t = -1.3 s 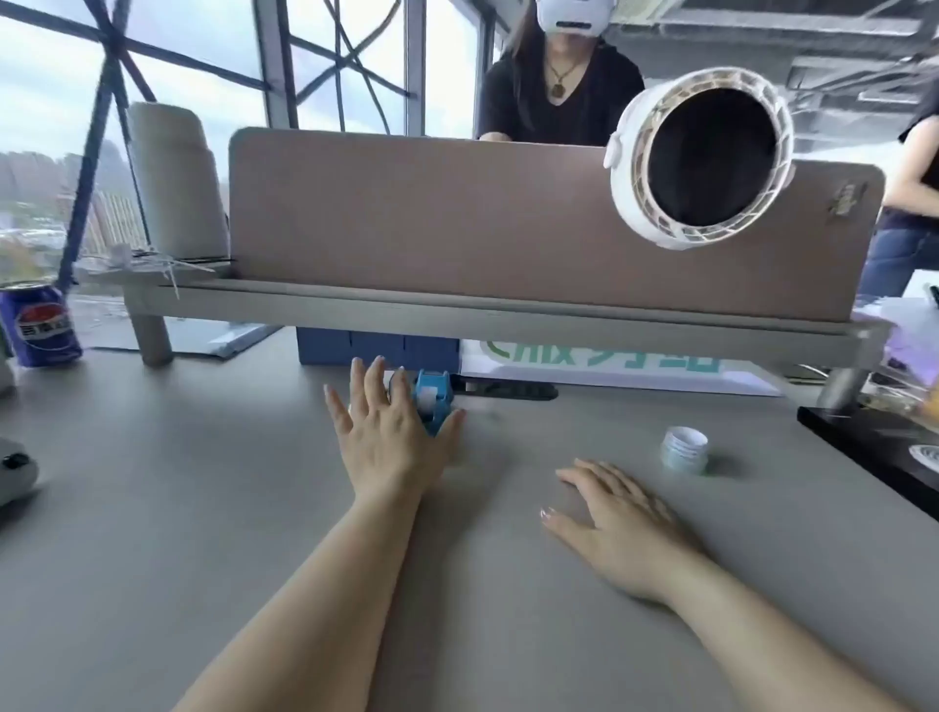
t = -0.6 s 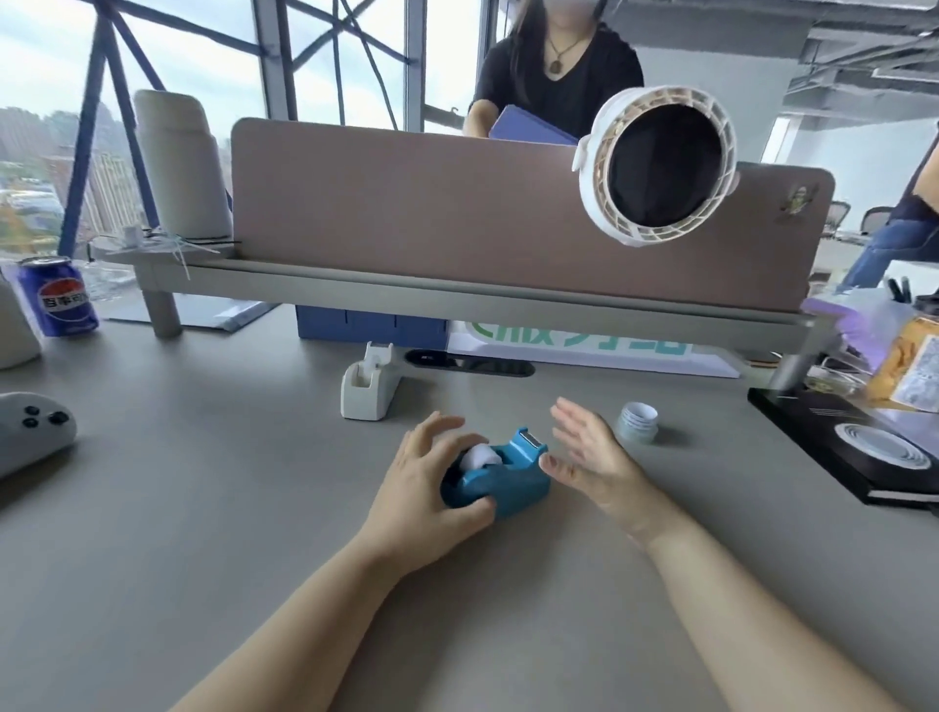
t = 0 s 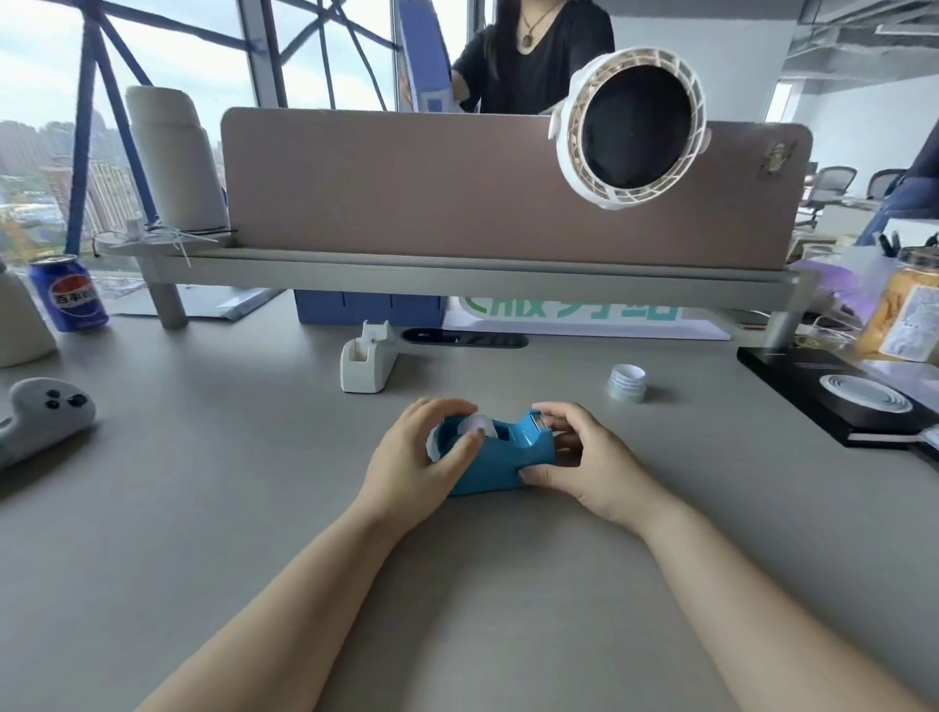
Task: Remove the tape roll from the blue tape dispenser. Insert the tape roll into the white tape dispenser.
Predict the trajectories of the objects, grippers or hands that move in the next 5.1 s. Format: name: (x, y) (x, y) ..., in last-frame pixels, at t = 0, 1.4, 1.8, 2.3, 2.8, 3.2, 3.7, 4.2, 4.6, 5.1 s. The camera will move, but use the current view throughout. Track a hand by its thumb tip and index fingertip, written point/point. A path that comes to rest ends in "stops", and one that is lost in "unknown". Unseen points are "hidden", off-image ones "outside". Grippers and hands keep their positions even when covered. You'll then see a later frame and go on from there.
blue tape dispenser: (493, 457) (478, 409) stops
thin white tape roll: (475, 429) (429, 397) (518, 445) (575, 450) (629, 424) (631, 422) (666, 381) (639, 385) (617, 377) (666, 419)
striped white tape roll: (628, 377) (628, 377) (628, 377) (628, 377) (628, 377) (628, 377) (628, 377) (628, 377) (628, 377) (646, 367)
small white plastic spindle: hidden (428, 399) (519, 442) (565, 447) (613, 426) (610, 432) (616, 404) (613, 405) (627, 408) (621, 407)
left hand: (480, 429)/(481, 413) (410, 403)/(417, 393) (459, 459)/(465, 436) (548, 469)/(551, 426) (617, 439)/(612, 418) (622, 441)/(614, 430) (627, 402)/(618, 375) (646, 402)/(632, 365) (622, 390)/(605, 361) (657, 429)/(655, 390)
right hand: (519, 474)/(528, 409) (505, 425)/(527, 373) (516, 463)/(524, 420) (575, 454)/(573, 437) (632, 419)/(621, 433) (621, 425)/(622, 433) (658, 383)/(677, 370) (641, 384)/(647, 382) (650, 375)/(646, 367) (655, 378)/(651, 369)

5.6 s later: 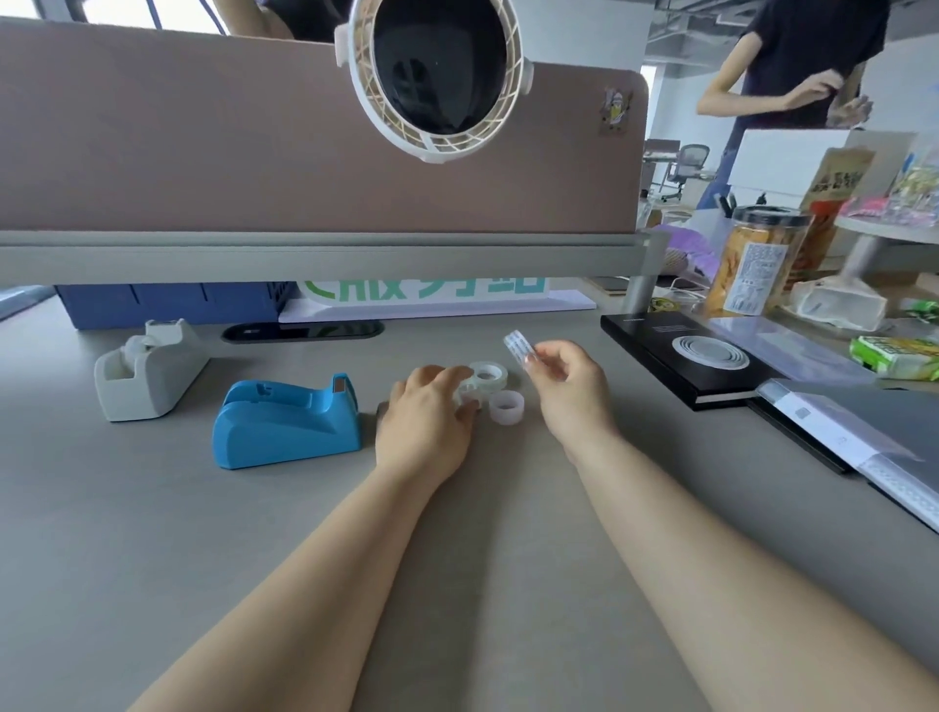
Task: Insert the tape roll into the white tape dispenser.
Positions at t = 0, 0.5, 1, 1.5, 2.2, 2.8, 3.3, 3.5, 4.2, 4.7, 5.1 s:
striped white tape roll: (519, 348) (475, 392) (414, 448) (406, 455) (400, 463) (396, 460) (391, 460) (382, 464) (391, 464) stops
small white plastic spindle: (468, 398) (402, 438) (386, 452) (392, 458) (397, 465) (398, 466) hidden hidden hidden hidden hidden
left hand: (471, 392)/(468, 363) (418, 442)/(407, 439) (379, 464)/(372, 456) (386, 469)/(393, 461) (396, 471)/(390, 439) (403, 478)/(392, 449) (399, 478)/(384, 457) (399, 480)/(380, 461) (399, 483)/(386, 450) stops
right hand: (528, 354)/(526, 349) (490, 397)/(490, 398) (427, 457)/(427, 470) (417, 460)/(422, 444) (425, 455)/(410, 444) (423, 468)/(417, 429) (423, 463)/(413, 435) (417, 471)/(408, 453) (422, 465)/(427, 437) (420, 462)/(427, 447) (417, 464)/(427, 446)

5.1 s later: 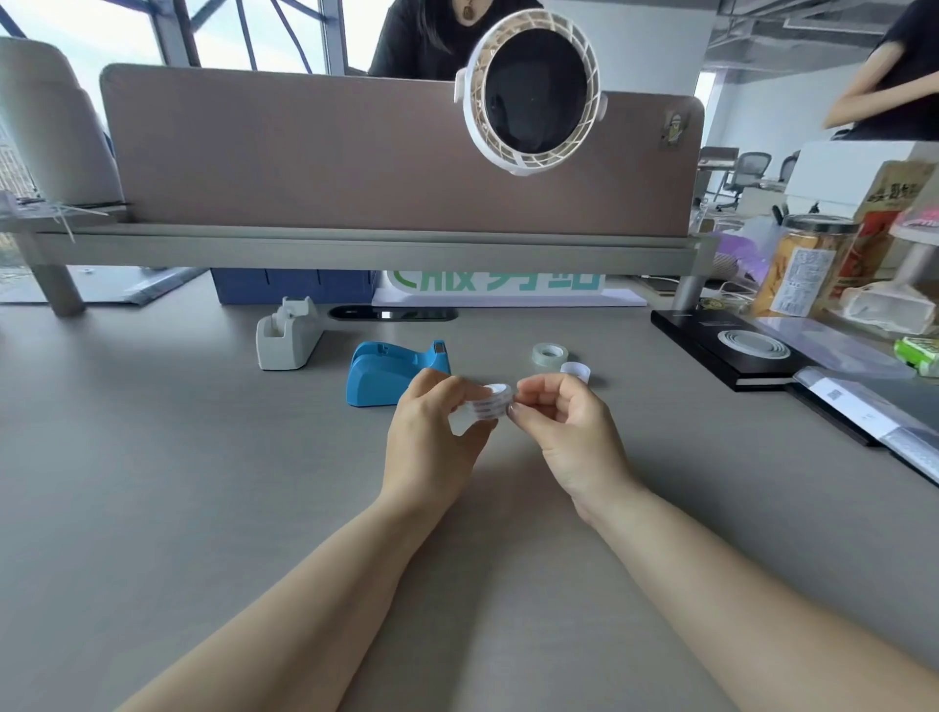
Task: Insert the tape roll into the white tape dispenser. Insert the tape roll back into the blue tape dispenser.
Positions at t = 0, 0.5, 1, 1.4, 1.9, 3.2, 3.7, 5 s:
striped white tape roll: (491, 401) (491, 400) (490, 401) (489, 399) (442, 355) (375, 347) (382, 347) (384, 346)
left hand: (497, 415)/(491, 391) (497, 411)/(489, 387) (493, 414)/(488, 393) (494, 411)/(488, 384) (361, 393)/(349, 350) (371, 386)/(364, 336) (373, 383)/(370, 340) (366, 385)/(372, 345)
right hand: (509, 401)/(518, 386) (509, 396)/(523, 386) (507, 396)/(519, 376) (501, 406)/(505, 371) (451, 359)/(453, 346) (391, 341)/(386, 327) (399, 346)/(401, 330) (407, 336)/(392, 330)

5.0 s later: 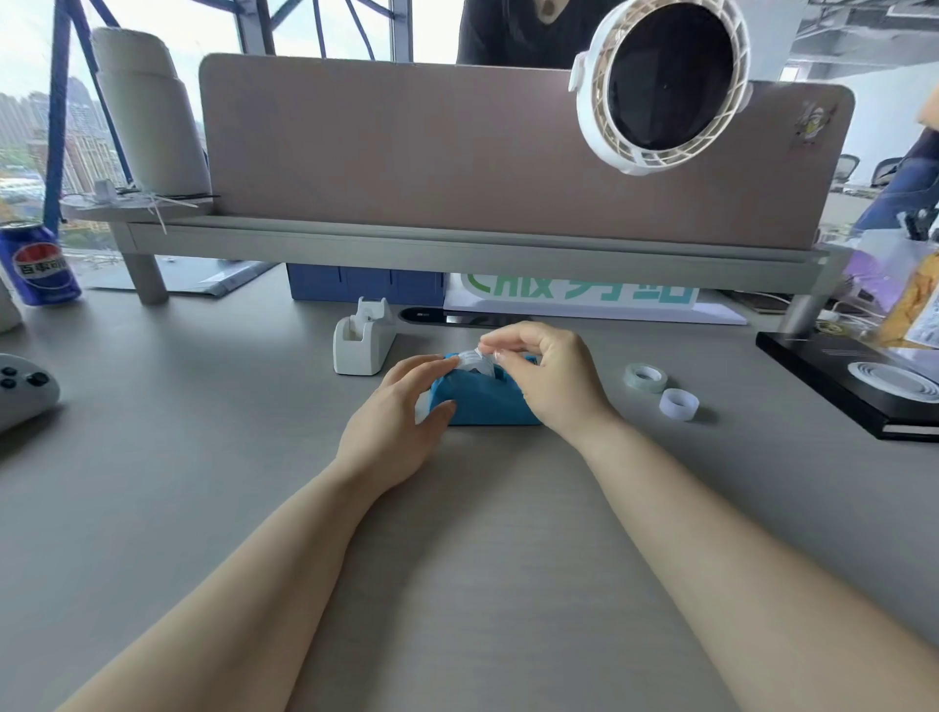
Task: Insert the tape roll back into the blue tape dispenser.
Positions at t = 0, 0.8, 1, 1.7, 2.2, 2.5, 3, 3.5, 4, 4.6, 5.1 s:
blue tape dispenser: (486, 396) (481, 398) (478, 397) (494, 397) (493, 397) (492, 398) (493, 398) (492, 399) (493, 399) (483, 404) (454, 406)
striped white tape roll: (474, 361) (466, 362) (468, 362) (478, 364) (478, 364) (478, 364) (478, 364) (478, 364) (478, 364) (468, 372) (447, 385)
left hand: (450, 401)/(457, 358) (437, 394)/(456, 355) (445, 399)/(455, 349) (450, 400)/(451, 371) (450, 404)/(451, 374) (445, 403)/(444, 375) (444, 402)/(443, 376) (444, 402)/(445, 377) (446, 399)/(448, 375) (447, 417)/(441, 397) (402, 434)/(418, 406)
right hand: (499, 352)/(483, 344) (480, 339)/(481, 359) (493, 334)/(496, 350) (547, 347)/(567, 372) (554, 347)/(559, 378) (564, 351)/(556, 364) (566, 359)/(555, 375) (566, 374)/(565, 401) (560, 371)/(552, 368) (509, 393)/(513, 401) (415, 436)/(469, 387)

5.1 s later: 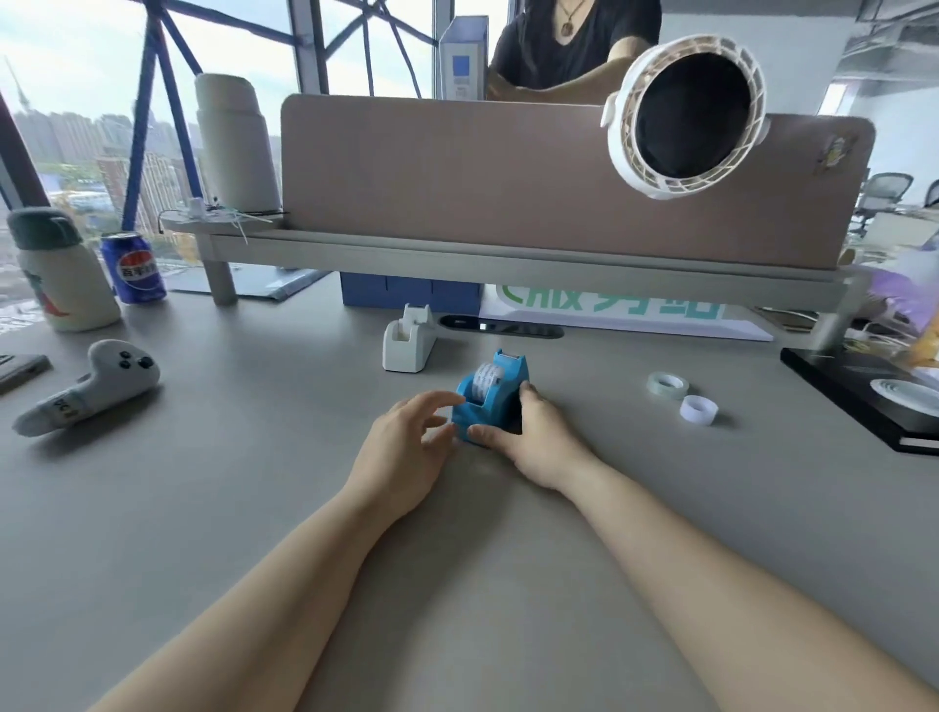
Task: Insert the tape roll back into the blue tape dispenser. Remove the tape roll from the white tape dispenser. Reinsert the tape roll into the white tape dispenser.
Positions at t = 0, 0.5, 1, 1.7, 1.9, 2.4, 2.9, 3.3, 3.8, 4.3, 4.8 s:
blue tape dispenser: (491, 399) (461, 352) (455, 346) stops
white tape dispenser: (408, 341) (407, 341) (412, 335) (502, 451) (540, 438) (551, 419) (540, 416) (565, 417) stops
striped white tape roll: (486, 380) (460, 335) (454, 328) stops
clear tape roll: hidden hidden hidden (489, 424) (528, 410) (541, 385) (533, 383) (618, 425) (722, 446) (704, 443) (722, 454)
small white plastic spindle: hidden hidden hidden hidden hidden hidden hidden (619, 427) (721, 447) (702, 443) (761, 420)
left hand: (446, 421)/(461, 397) (407, 356)/(380, 328) (418, 350)/(392, 331) (476, 476)/(469, 415) (505, 453)/(495, 395) (511, 413)/(519, 382) (514, 422)/(513, 380) (551, 407)/(553, 387) (719, 448)/(710, 435) (700, 437)/(701, 433) (705, 446)/(699, 436)
right hand: (458, 422)/(504, 386) (452, 367)/(464, 347) (463, 361)/(481, 332) (542, 466)/(557, 393) (576, 448)/(580, 398) (556, 375)/(559, 360) (546, 374)/(547, 374) (630, 415)/(625, 418) (744, 440)/(735, 435) (719, 458)/(714, 416) (760, 425)/(764, 417)

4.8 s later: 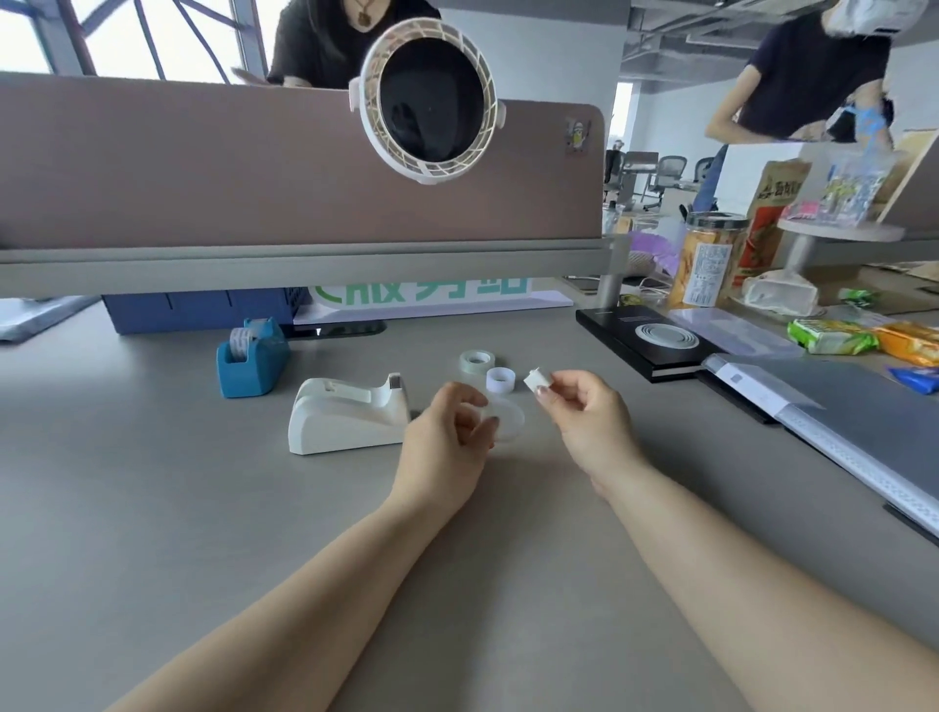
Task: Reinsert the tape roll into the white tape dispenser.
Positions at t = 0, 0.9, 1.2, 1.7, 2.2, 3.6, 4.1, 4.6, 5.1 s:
pale green tape roll: (477, 363) (477, 363) (481, 361) (487, 359) (512, 341) (495, 386) (504, 388) stops
small white plastic spindle: (537, 380) (521, 366) (507, 370) (467, 349) (479, 354) (488, 388) (502, 391) stops
left hand: (489, 415)/(481, 407) (493, 379)/(488, 362) (501, 379)/(504, 358) (464, 352)/(464, 345) (478, 360)/(472, 349) (487, 389)/(481, 390) (494, 395)/(489, 379) (495, 395)/(481, 387) (498, 397)/(482, 390)
right hand: (535, 385)/(540, 377) (530, 369)/(527, 356) (519, 368)/(513, 364) (471, 364)/(469, 355) (521, 342)/(517, 349) (502, 390)/(494, 368) (527, 376)/(509, 380) (505, 393)/(507, 374) (508, 392)/(510, 378)

